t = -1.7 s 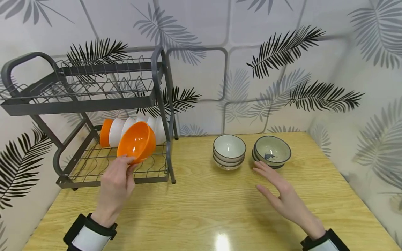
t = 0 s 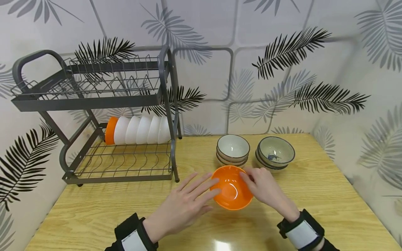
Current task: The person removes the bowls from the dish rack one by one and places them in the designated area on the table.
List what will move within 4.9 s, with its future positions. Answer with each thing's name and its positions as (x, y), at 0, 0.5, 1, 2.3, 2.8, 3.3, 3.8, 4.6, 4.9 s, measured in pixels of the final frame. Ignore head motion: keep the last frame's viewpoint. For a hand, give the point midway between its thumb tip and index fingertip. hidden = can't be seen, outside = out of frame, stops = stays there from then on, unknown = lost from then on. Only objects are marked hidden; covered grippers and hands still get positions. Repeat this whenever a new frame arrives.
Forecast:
orange bowl: (232, 188) (237, 189) (237, 190) (239, 193) stops
left hand: (216, 194) (210, 191) (210, 192) (201, 183) (153, 143) (123, 129) (118, 126) (116, 130) (116, 132)
right hand: (240, 174) (245, 178) (245, 179) (244, 177) (248, 175) stops

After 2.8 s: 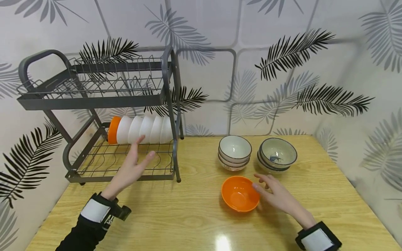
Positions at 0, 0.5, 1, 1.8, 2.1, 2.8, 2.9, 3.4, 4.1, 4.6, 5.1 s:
orange bowl: (113, 130) (113, 130) (113, 130) (115, 127) (114, 128) (110, 128) (109, 128) (106, 127) (110, 126) (136, 132) (169, 145)
left hand: (155, 143) (126, 129) (120, 126) (119, 130) (118, 131) (116, 130) (114, 130) (111, 130) (114, 134) (137, 147) (167, 161)
right hand: (250, 176) (250, 177) (251, 177) (251, 178) (251, 179) (254, 179) (254, 178) (255, 176) (256, 171) (257, 164) (253, 161)

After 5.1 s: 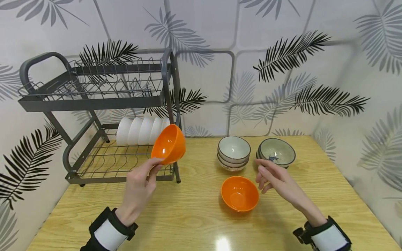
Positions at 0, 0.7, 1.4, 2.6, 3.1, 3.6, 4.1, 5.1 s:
orange bowl: (169, 145) (209, 171) (231, 180) (241, 189) stops
left hand: (166, 161) (203, 184) (221, 188) (226, 194) (225, 195) (227, 198) (224, 200) (197, 175)
right hand: (252, 161) (237, 155) (238, 164) (249, 175) (249, 177) (248, 177) (250, 175) (257, 173)

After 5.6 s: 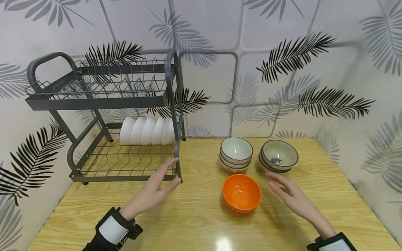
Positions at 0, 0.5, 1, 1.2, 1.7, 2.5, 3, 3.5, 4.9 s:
left hand: (182, 165) (165, 153) (151, 145) (145, 141) (135, 135) (132, 128) (132, 127) (132, 126) (130, 125)

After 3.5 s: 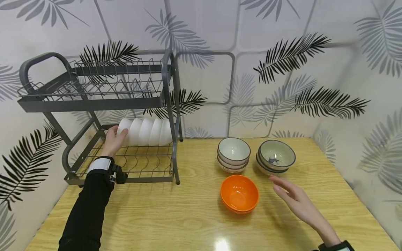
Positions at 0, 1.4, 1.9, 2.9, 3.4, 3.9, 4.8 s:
white bowl: (124, 130) (124, 126) (119, 122) (128, 126) (142, 132) (166, 144) (200, 166)
left hand: (129, 127) (127, 126) (121, 123) (129, 130) (142, 139) (162, 153) (195, 177)
right hand: (266, 177) (267, 178) (268, 176) (272, 170) (273, 165) (270, 165) (251, 170)

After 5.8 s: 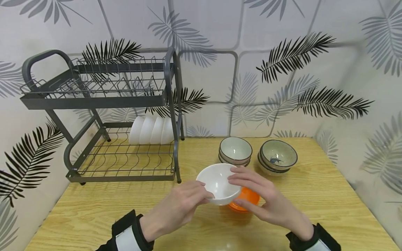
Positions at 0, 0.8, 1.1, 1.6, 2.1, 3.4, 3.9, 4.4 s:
white bowl: (219, 184) (225, 190) (229, 189) (244, 186) (261, 182) (283, 188) (283, 193) (285, 196)
left hand: (210, 195) (213, 201) (216, 200) (212, 193) (207, 191) (202, 190) stops
right hand: (232, 188) (234, 204) (236, 205) (249, 201) (263, 198) (282, 202) (282, 205) (280, 207)

